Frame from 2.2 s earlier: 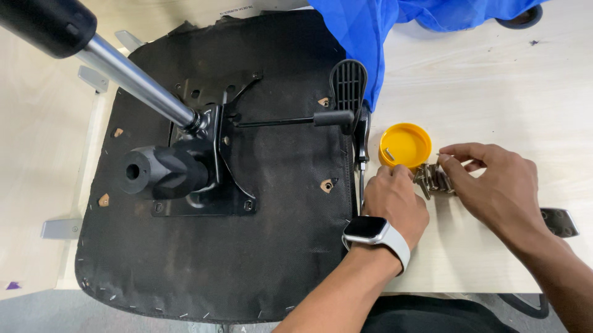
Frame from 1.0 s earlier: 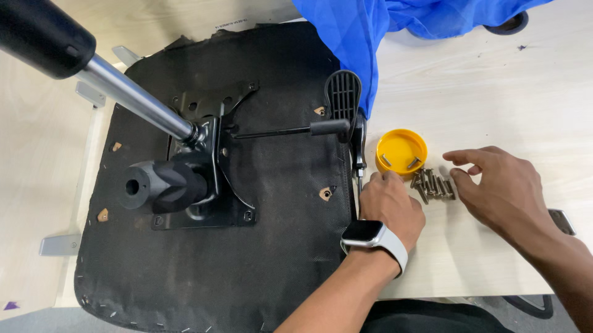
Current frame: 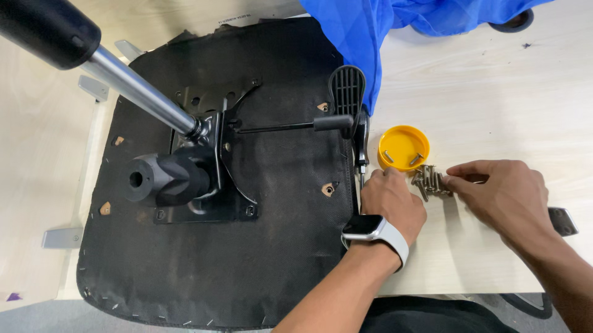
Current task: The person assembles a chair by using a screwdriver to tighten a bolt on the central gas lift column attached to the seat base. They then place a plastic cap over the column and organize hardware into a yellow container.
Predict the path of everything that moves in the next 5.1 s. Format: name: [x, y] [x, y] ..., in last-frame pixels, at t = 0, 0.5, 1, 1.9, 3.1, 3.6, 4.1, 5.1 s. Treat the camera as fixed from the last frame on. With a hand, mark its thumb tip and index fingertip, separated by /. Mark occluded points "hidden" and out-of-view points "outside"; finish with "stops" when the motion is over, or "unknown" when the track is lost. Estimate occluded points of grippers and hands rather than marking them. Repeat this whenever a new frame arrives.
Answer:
metal screw: [444, 182] [419, 155] [411, 158] stops
metal screw: hidden hidden hidden [434, 175] [414, 158] stops
metal screw: hidden hidden hidden hidden [424, 175] [423, 173] [423, 154] [417, 159]
right hand: [449, 184]/[458, 182] [427, 151]/[432, 146] [434, 146]/[439, 143] [439, 168]/[442, 166] [442, 156]/[443, 148] [430, 173]/[433, 168] [434, 151]/[440, 147] [445, 180]/[453, 175]

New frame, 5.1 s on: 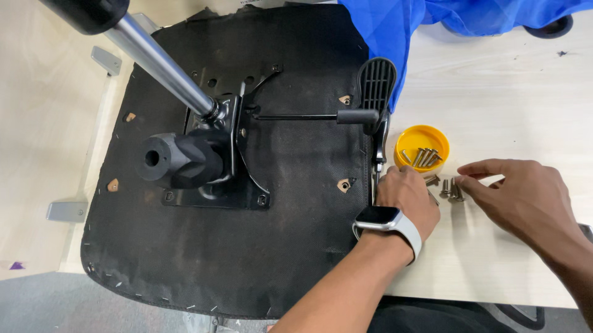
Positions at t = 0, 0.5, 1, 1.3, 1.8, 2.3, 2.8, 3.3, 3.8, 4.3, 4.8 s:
metal screw: [445, 189] [444, 189] [424, 148] [411, 145] [405, 150] [405, 150] [405, 150] [405, 150] [405, 150] [405, 150] hidden
metal screw: hidden hidden hidden hidden [445, 183] [446, 188] [446, 147] [412, 144] [410, 150] stops
metal screw: hidden hidden hidden hidden [434, 192] [434, 192] [434, 192] [434, 192] [434, 192] [430, 191] [424, 145]
right hand: [460, 183]/[468, 179] [445, 195]/[450, 187] [432, 151]/[433, 141] [418, 146]/[420, 141] [458, 161]/[459, 150] [446, 200]/[452, 190] [451, 142]/[457, 140] [420, 142]/[428, 145] [438, 157]/[443, 152] [431, 188]/[441, 180] [433, 139]/[435, 134]

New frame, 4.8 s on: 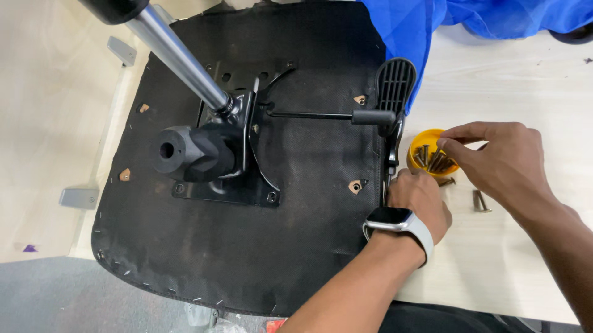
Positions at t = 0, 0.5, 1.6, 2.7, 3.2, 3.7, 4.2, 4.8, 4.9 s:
metal screw: [482, 201] [482, 201] [482, 201] [450, 147] [445, 145] [449, 148] [449, 148] hidden hidden
metal screw: [447, 182] [447, 182] [447, 182] [447, 182] [447, 182] [447, 182] [444, 186] [446, 144] [441, 142]
right hand: [447, 145]/[450, 140] [439, 145]/[445, 138] [474, 168]/[480, 160] [463, 153]/[468, 150] [454, 155]/[462, 149] [462, 178]/[479, 185] [450, 189]/[458, 189] [457, 146]/[458, 141] [451, 141]/[452, 135]

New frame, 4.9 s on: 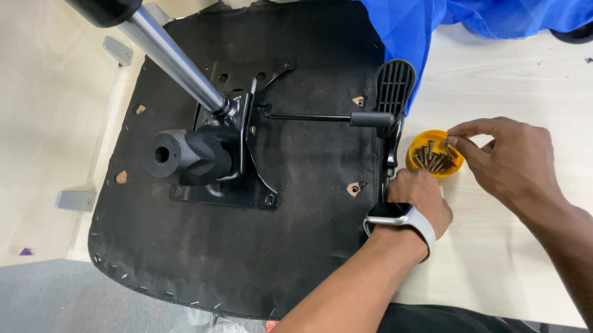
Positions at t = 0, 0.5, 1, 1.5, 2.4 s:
yellow round container: [435, 154] [435, 154] [438, 159] [433, 172] [387, 186]
left hand: [445, 201]/[424, 192] [445, 203]/[424, 192] [443, 201]/[429, 198] [445, 206]/[423, 198] [273, 202]/[273, 193]
right hand: [456, 143]/[457, 137] [460, 144]/[456, 132] [465, 153]/[459, 142] [463, 166]/[464, 159] [312, 204]/[312, 193]

